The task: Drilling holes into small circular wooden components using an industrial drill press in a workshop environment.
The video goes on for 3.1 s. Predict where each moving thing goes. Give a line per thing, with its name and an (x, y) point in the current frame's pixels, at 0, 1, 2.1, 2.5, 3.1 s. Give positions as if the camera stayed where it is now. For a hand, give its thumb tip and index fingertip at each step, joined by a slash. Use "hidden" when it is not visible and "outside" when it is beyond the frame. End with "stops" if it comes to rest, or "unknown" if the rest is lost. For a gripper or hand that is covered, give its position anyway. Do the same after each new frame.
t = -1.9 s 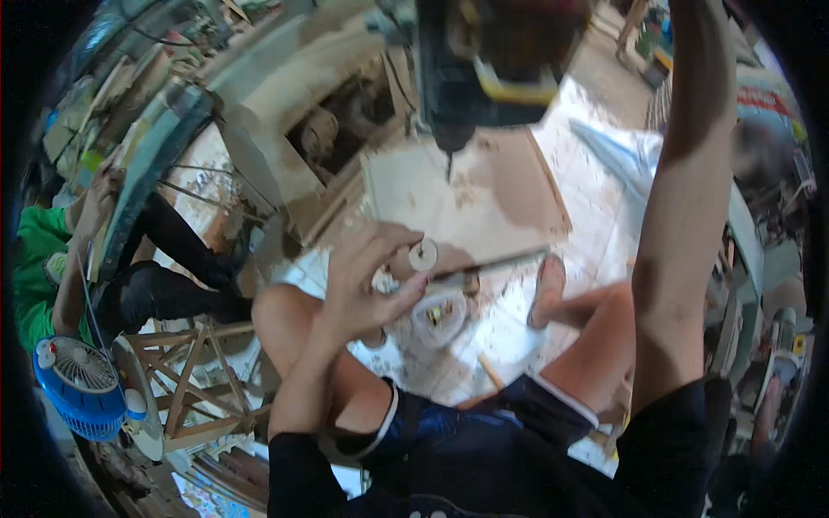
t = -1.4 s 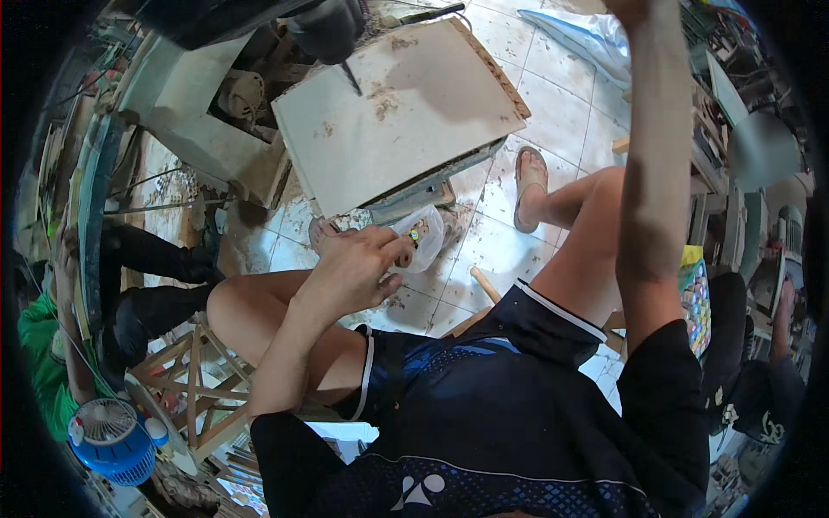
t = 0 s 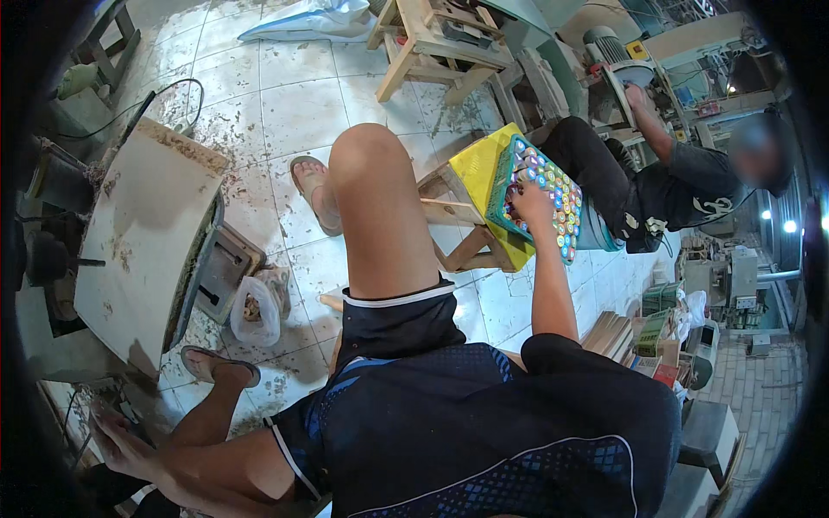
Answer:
small round wooden disc: hidden hidden (126, 318) (99, 342) (126, 293)
left hand: (98, 415)/(94, 399) (155, 353)/(123, 333) (136, 328)/(114, 318) (105, 348)/(94, 340) (136, 305)/(119, 294)
right hand: (515, 191)/(520, 190) (163, 258)/(164, 265) (166, 318)/(150, 308) (146, 219)/(142, 168) (155, 184)/(160, 145)

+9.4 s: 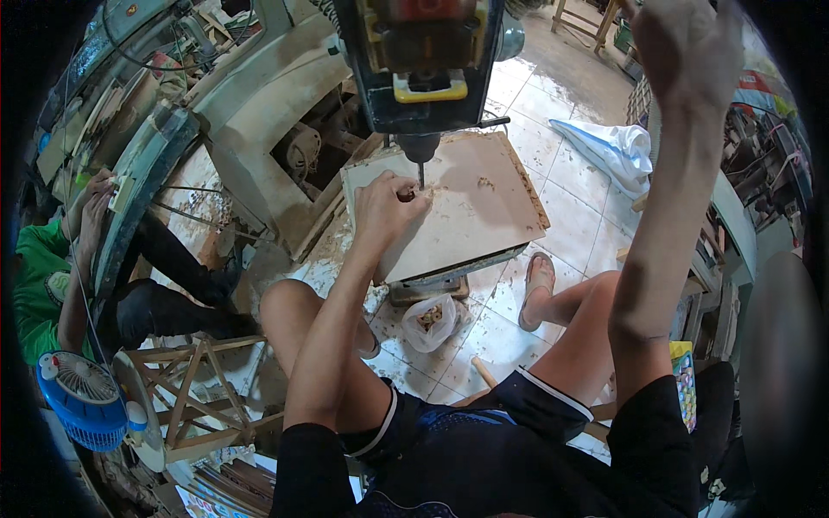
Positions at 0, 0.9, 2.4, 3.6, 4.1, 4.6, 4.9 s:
small round wooden disc: hidden hidden hidden (433, 247) (410, 224) (416, 211) (419, 197)
left hand: (425, 202)/(416, 188) (369, 276)/(373, 285) (405, 343)/(412, 325) (432, 264)/(424, 235) (410, 238)/(403, 218) (419, 223)/(409, 208) (421, 212)/(409, 196)

